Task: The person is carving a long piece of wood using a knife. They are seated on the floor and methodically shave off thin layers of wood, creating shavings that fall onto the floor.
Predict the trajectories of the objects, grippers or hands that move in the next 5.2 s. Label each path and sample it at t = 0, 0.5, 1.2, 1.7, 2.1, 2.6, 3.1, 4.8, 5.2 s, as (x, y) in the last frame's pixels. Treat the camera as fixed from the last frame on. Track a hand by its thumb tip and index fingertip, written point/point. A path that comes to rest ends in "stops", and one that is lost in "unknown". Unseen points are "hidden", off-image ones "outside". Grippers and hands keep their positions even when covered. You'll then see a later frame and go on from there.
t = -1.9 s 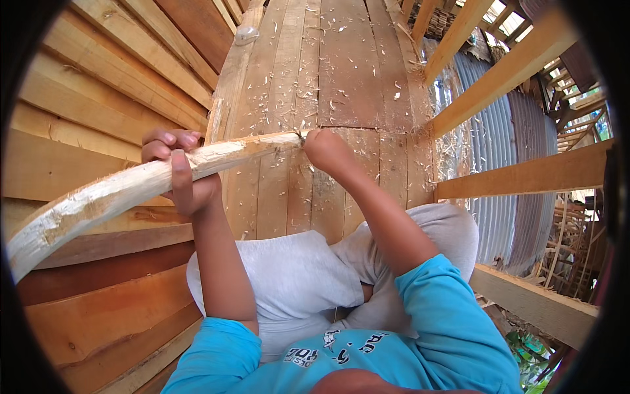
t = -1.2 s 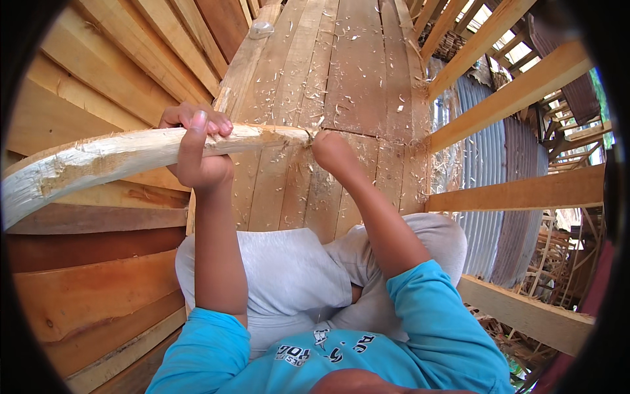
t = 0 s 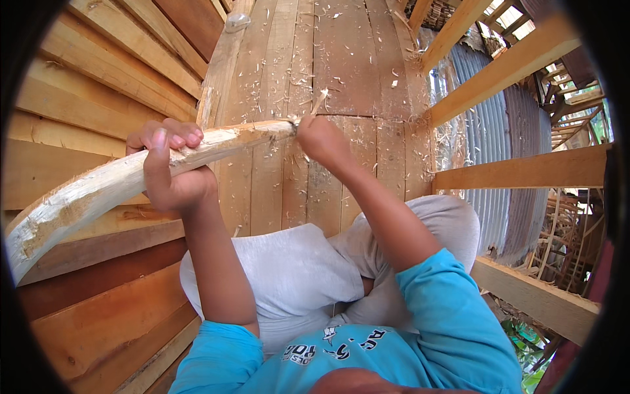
long pale wooden stick: (157, 163) (158, 166) (160, 170) (169, 160) (164, 164) (162, 165) (172, 159) (155, 182) (157, 171)
carving knife: (294, 126) (301, 129) (287, 131) (313, 126) (277, 131) (297, 129) (313, 123) (254, 135) (296, 120)
left hand: (160, 144)/(161, 148) (159, 141)/(157, 147) (157, 147)/(154, 151) (161, 137)/(158, 146) (157, 146)/(156, 152) (155, 145)/(156, 152) (161, 140)/(159, 142) (167, 162)/(160, 164) (170, 152)/(162, 154)
right hand: (309, 123)/(308, 136) (313, 130)/(317, 137) (311, 129)/(312, 137) (319, 129)/(323, 139) (295, 130)/(297, 141) (307, 128)/(310, 137) (321, 129)/(323, 137) (296, 127)/(300, 147) (313, 121)/(317, 138)

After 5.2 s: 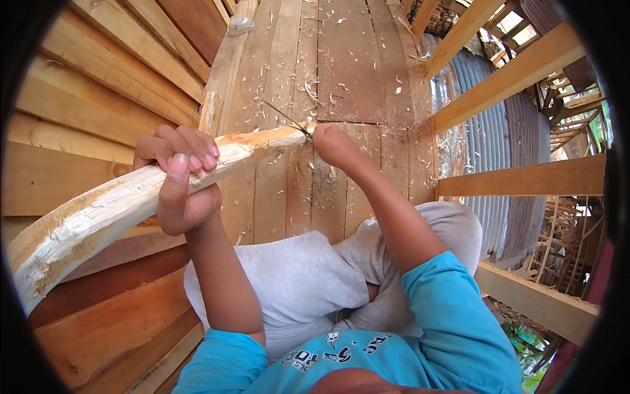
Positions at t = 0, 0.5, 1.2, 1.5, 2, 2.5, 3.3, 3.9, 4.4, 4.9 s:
long pale wooden stick: (165, 183) (166, 189) (167, 183) (168, 179) (172, 181) (177, 181) (206, 161) (205, 160) (208, 158) (203, 161)
carving knife: (300, 128) (282, 139) (313, 131) (319, 128) (288, 127) (270, 135) (273, 130) (258, 129) (285, 128) (295, 126)
left hand: (179, 164)/(170, 166) (178, 171)/(170, 172) (181, 163)/(172, 165) (182, 161)/(173, 163) (179, 167)/(170, 169) (170, 170)/(165, 174) (154, 165)/(148, 169) (152, 165)/(147, 171) (155, 164)/(150, 168) (163, 160)/(161, 165)
right hand: (317, 129)/(320, 146) (302, 133)/(305, 148) (326, 134)/(328, 144) (324, 139)/(328, 147) (308, 136)/(306, 145) (304, 135)/(301, 145) (296, 140)/(294, 143) (287, 138)/(285, 143) (303, 138)/(300, 143) (309, 135)/(306, 141)

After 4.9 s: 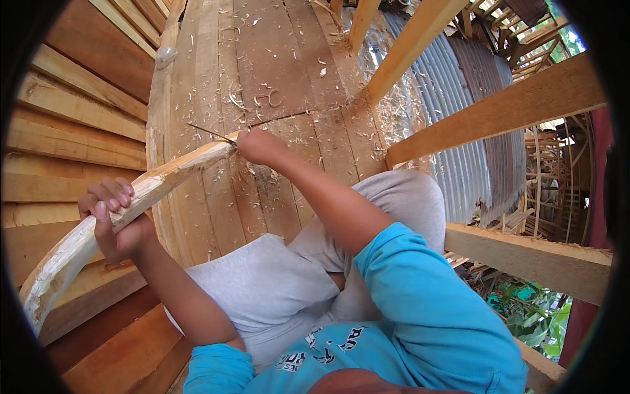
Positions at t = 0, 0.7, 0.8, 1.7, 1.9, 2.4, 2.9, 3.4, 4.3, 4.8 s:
long pale wooden stick: (133, 200) (107, 229) (109, 222) stops
carving knife: (225, 139) (214, 151) (248, 137) (249, 136) (211, 146) (227, 146) (249, 136) (211, 147) (225, 140) (210, 147)
right hand: (239, 144)/(241, 150) (235, 148)/(240, 151) (255, 142)/(261, 146) (253, 141)/(261, 144) (236, 146)/(243, 152) (242, 144)/(247, 149) (256, 141)/(264, 143) (238, 147)/(245, 152) (244, 142)/(247, 148) (233, 140)/(243, 153)

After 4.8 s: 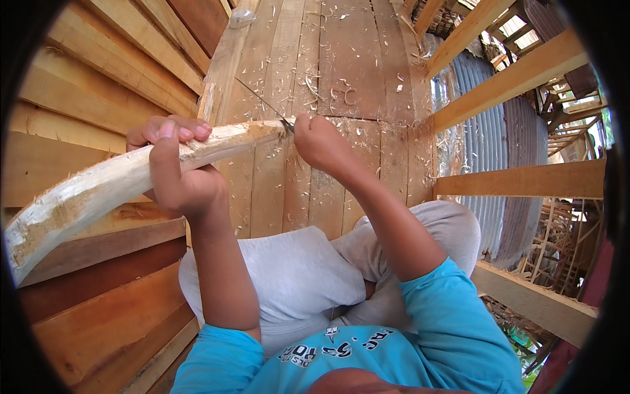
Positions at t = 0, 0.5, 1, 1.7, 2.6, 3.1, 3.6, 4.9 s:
long pale wooden stick: (165, 160) (173, 142) (174, 144) (166, 153) (172, 147) (172, 151) stops
carving knife: (281, 118) (301, 114) (300, 114) (271, 119) (298, 115) (293, 117) (274, 119) (284, 116)
left hand: (165, 128)/(161, 136) (161, 110)/(159, 124) (163, 114)/(161, 128) (162, 119)/(151, 133) (174, 112)/(156, 129) (163, 117)/(157, 134) (167, 123)/(160, 138) (173, 119)/(162, 133)
right hand: (310, 120)/(310, 136) (322, 113)/(320, 133) (318, 114)/(315, 136) (299, 114)/(304, 144) (320, 113)/(319, 136) (312, 112)/(313, 138) (302, 116)/(308, 133) (308, 113)/(308, 135)

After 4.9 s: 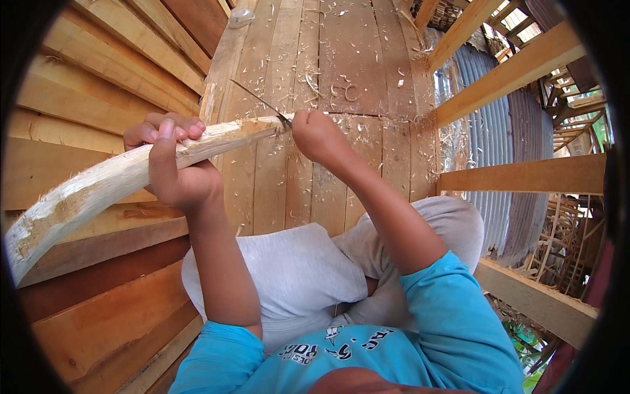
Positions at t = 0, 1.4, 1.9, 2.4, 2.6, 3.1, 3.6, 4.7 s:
long pale wooden stick: (165, 158) (150, 182) (145, 182) (152, 183) (151, 185) (154, 187) (151, 187) (143, 190)
carving knife: (279, 115) (337, 84) (322, 95) (322, 95) (319, 95) (332, 97) (339, 99) (360, 132)
left hand: (165, 125)/(156, 139) (115, 177)/(117, 185) (108, 178)/(108, 186) (122, 178)/(122, 191) (123, 180)/(117, 184) (116, 192)/(111, 189) (115, 181)/(113, 184) (112, 183)/(109, 179)
right hand: (302, 112)/(304, 133) (344, 100)/(349, 105) (319, 111)/(330, 122) (318, 115)/(326, 121) (318, 116)/(327, 122) (338, 116)/(344, 115) (338, 103)/(344, 109) (379, 136)/(378, 129)

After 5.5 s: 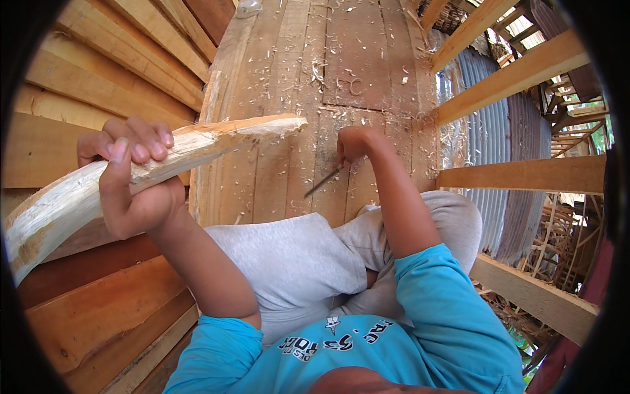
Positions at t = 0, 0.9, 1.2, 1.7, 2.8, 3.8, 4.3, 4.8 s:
long pale wooden stick: (150, 164) (144, 168) (143, 168) (143, 170) (141, 170) (138, 183) (142, 158) (144, 154)
carving knife: (329, 177) (344, 138) (315, 191) (301, 164) (292, 184) (322, 128) (315, 93) (299, 104)
left hand: (117, 156)/(113, 152) (117, 153)/(110, 153) (119, 155)/(110, 152) (117, 157)/(108, 154) (115, 162)/(106, 156) (108, 173)/(102, 170) (142, 136)/(133, 134) (144, 130)/(132, 130)
right hand: (349, 155)/(344, 151) (364, 133)/(360, 127) (338, 170)/(331, 167) (324, 153)/(322, 148) (315, 171)/(315, 166) (333, 131)/(334, 125) (321, 111)/(329, 107) (302, 119)/(304, 111)

